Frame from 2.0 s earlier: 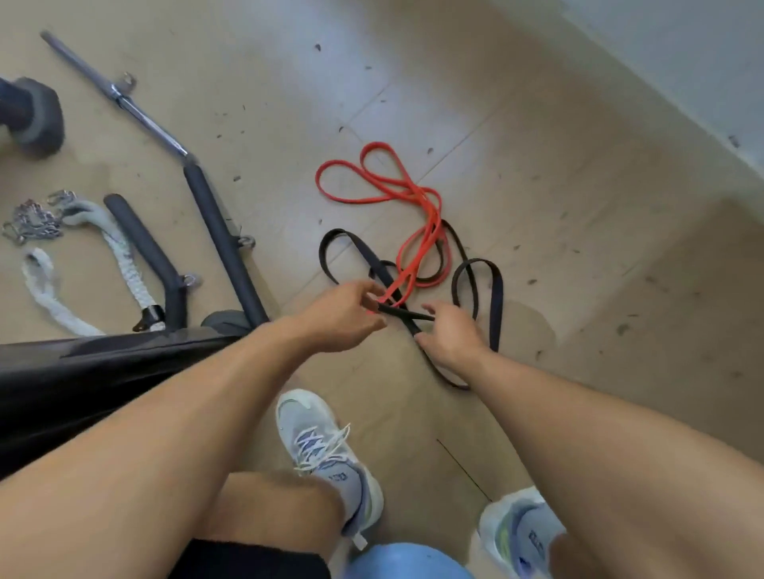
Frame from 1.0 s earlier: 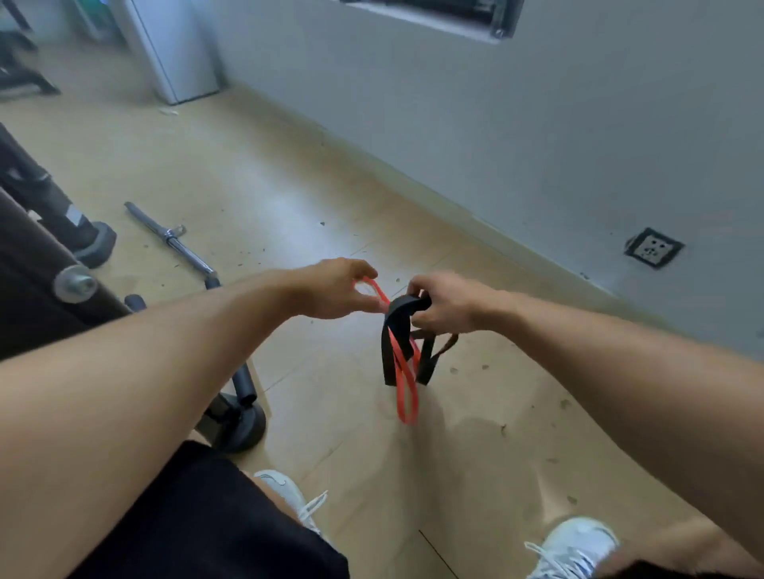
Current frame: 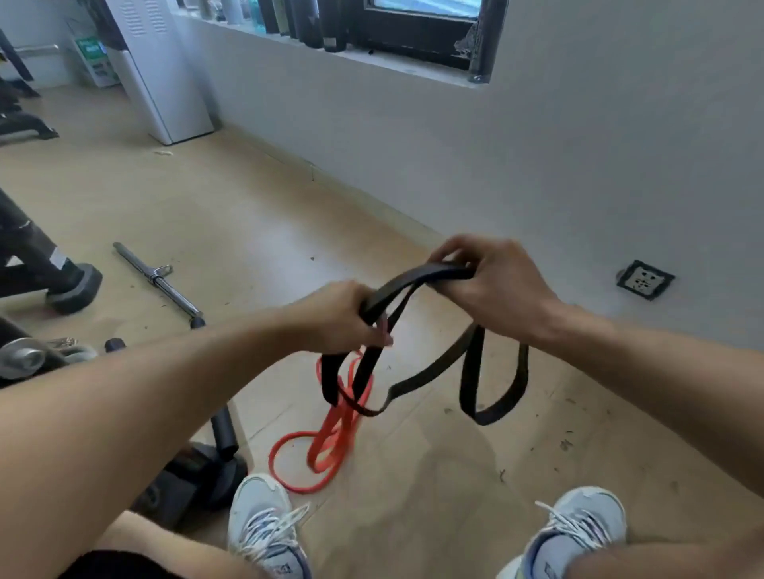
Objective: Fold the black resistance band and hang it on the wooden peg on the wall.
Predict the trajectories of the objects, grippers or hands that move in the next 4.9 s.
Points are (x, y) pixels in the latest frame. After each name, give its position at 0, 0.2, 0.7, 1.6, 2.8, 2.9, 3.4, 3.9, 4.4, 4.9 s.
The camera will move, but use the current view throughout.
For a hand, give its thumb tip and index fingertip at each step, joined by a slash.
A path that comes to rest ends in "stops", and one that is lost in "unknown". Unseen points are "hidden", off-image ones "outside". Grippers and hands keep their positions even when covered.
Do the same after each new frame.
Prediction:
black resistance band: (418, 316) (432, 315) (427, 323) (438, 375) (500, 321) (501, 327) (505, 364) (449, 384) (426, 386) (442, 381)
orange resistance band: (332, 430) (351, 421) (337, 427) (362, 457) (345, 390) (344, 392) (327, 393) (318, 435) stops
left hand: (389, 336)/(376, 335) (386, 316)/(374, 323) (391, 328)/(374, 315) (432, 316)/(414, 308) (335, 332)/(342, 325) (325, 329)/(331, 320) (280, 319)/(271, 304) (439, 382)/(424, 331) (401, 372)/(396, 361) (419, 382)/(424, 346)
right hand: (425, 278)/(428, 271) (429, 278)/(437, 264) (452, 273)/(462, 277) (430, 337)/(424, 342) (513, 302)/(514, 317) (512, 302)/(515, 315) (527, 328)/(524, 337) (444, 337)/(449, 343) (441, 386)/(440, 361) (446, 342)/(434, 309)

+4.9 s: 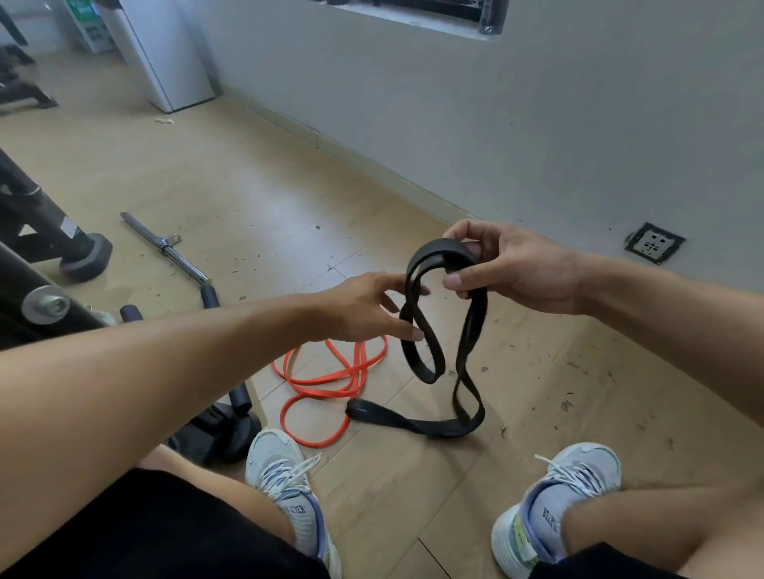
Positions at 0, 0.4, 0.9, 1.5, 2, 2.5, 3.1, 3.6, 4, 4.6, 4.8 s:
black resistance band: (448, 328) (443, 336) (442, 349) (439, 350) (440, 353) (448, 354) (453, 355) (462, 324) (470, 312) (434, 362) (426, 365)
left hand: (425, 331)/(430, 298) (399, 318)/(407, 305) (414, 315)/(414, 300) (411, 322)/(421, 295) (416, 325)/(428, 300) (412, 332)/(426, 311) (432, 293)/(439, 261) (414, 222)/(405, 188) (373, 273)/(372, 257) (440, 299)/(429, 277) (441, 304)/(428, 285)
right hand: (452, 287)/(441, 258) (471, 292)/(463, 277) (448, 321)/(460, 308) (433, 325)/(448, 318) (435, 342)/(453, 320) (439, 333)/(447, 342) (424, 340)/(423, 327) (457, 337)/(454, 321) (468, 272)/(487, 271) (431, 309)/(435, 272) (433, 310)/(450, 274)

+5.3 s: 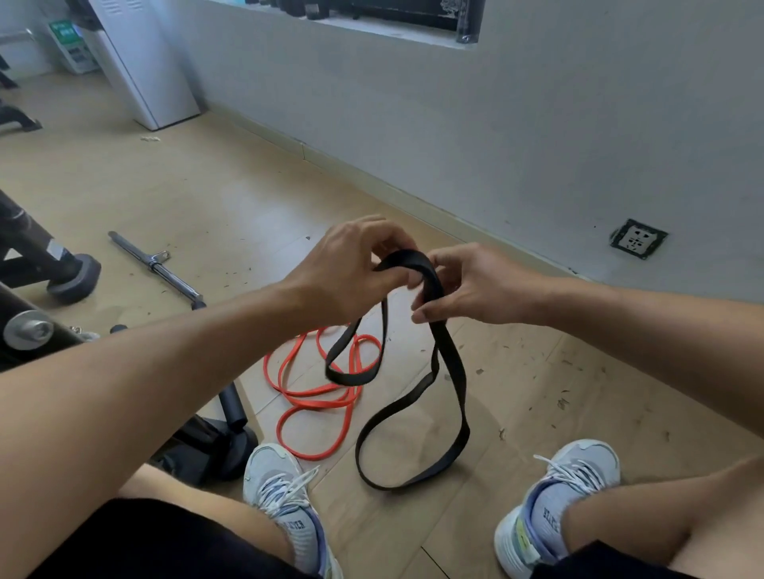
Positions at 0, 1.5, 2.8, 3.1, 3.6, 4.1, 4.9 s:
black resistance band: (418, 346) (438, 331) (403, 313) (389, 319) (407, 318) (409, 301) (421, 282)
left hand: (416, 270)/(415, 258) (448, 281)/(423, 268) (409, 221)/(395, 218) (417, 229)/(402, 227) (434, 225)/(417, 223) (372, 189)/(368, 192) (323, 181)/(327, 196)
right hand: (414, 318)/(413, 290) (430, 278)/(444, 238) (434, 297)/(423, 279) (421, 314)/(409, 291) (375, 338)/(376, 315) (409, 304)/(400, 295) (423, 298)/(411, 289)

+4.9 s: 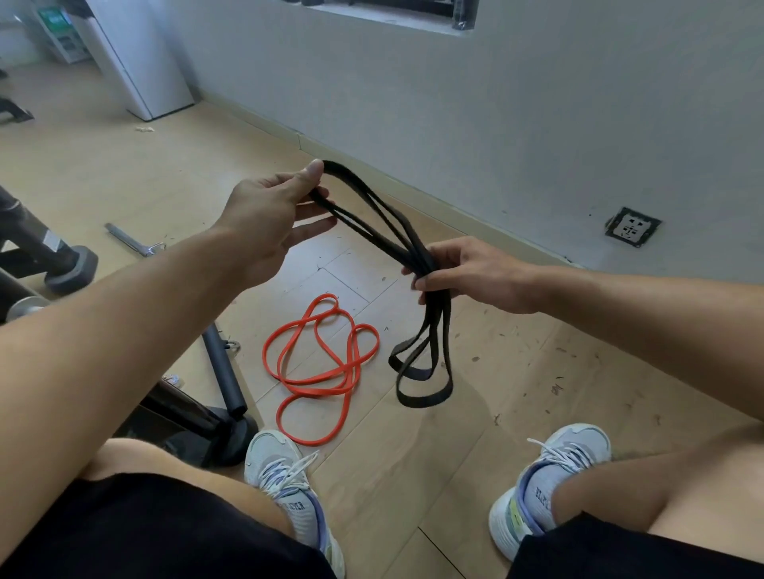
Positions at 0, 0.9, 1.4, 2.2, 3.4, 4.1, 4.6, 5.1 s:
black resistance band: (415, 269) (410, 322) (410, 306) (396, 310) (393, 309) (393, 288) (422, 312) (424, 309)
left hand: (318, 169)/(322, 184) (420, 317)/(412, 279) (399, 277)/(391, 256) (399, 281)/(394, 266) (406, 274)/(405, 257) (377, 254)/(369, 238) (413, 305)/(407, 283) (436, 293)/(427, 282)
right hand: (418, 284)/(406, 276) (421, 311)/(441, 273) (413, 305)/(406, 283) (420, 305)/(412, 298) (407, 317)/(402, 300) (418, 299)/(418, 284) (415, 290)/(410, 281) (438, 280)/(446, 253)

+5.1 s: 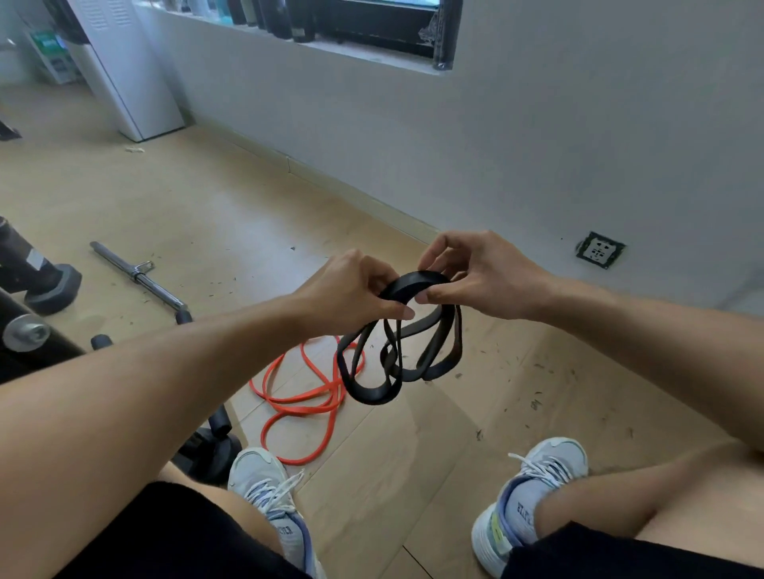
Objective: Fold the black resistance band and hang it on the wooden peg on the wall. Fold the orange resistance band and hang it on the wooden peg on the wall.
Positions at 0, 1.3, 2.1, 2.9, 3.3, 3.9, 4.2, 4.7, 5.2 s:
black resistance band: (403, 325) outside outside outside outside outside outside hidden hidden

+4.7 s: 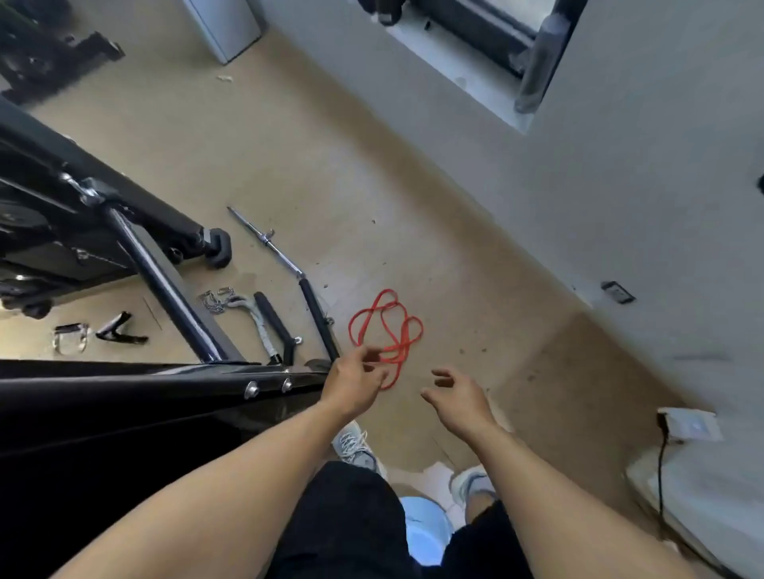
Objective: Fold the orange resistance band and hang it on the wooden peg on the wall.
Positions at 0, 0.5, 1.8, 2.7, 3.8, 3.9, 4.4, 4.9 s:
orange resistance band: (388, 334) (388, 334) (417, 343) (441, 340) (439, 342) (440, 348) (440, 358) (442, 352)
left hand: (389, 367)/(384, 353) (388, 365)/(384, 352) (389, 384)/(386, 358) (431, 379)/(422, 375) (415, 382)/(418, 378) (417, 380)/(420, 378) (420, 395)/(426, 385) (418, 387)/(430, 380)
right hand: (422, 392)/(430, 374) (401, 384)/(402, 372) (403, 365)/(400, 362) (439, 374)/(438, 369) (463, 359)/(458, 362) (458, 368)/(456, 368) (434, 387)/(437, 381) (439, 381)/(439, 373)

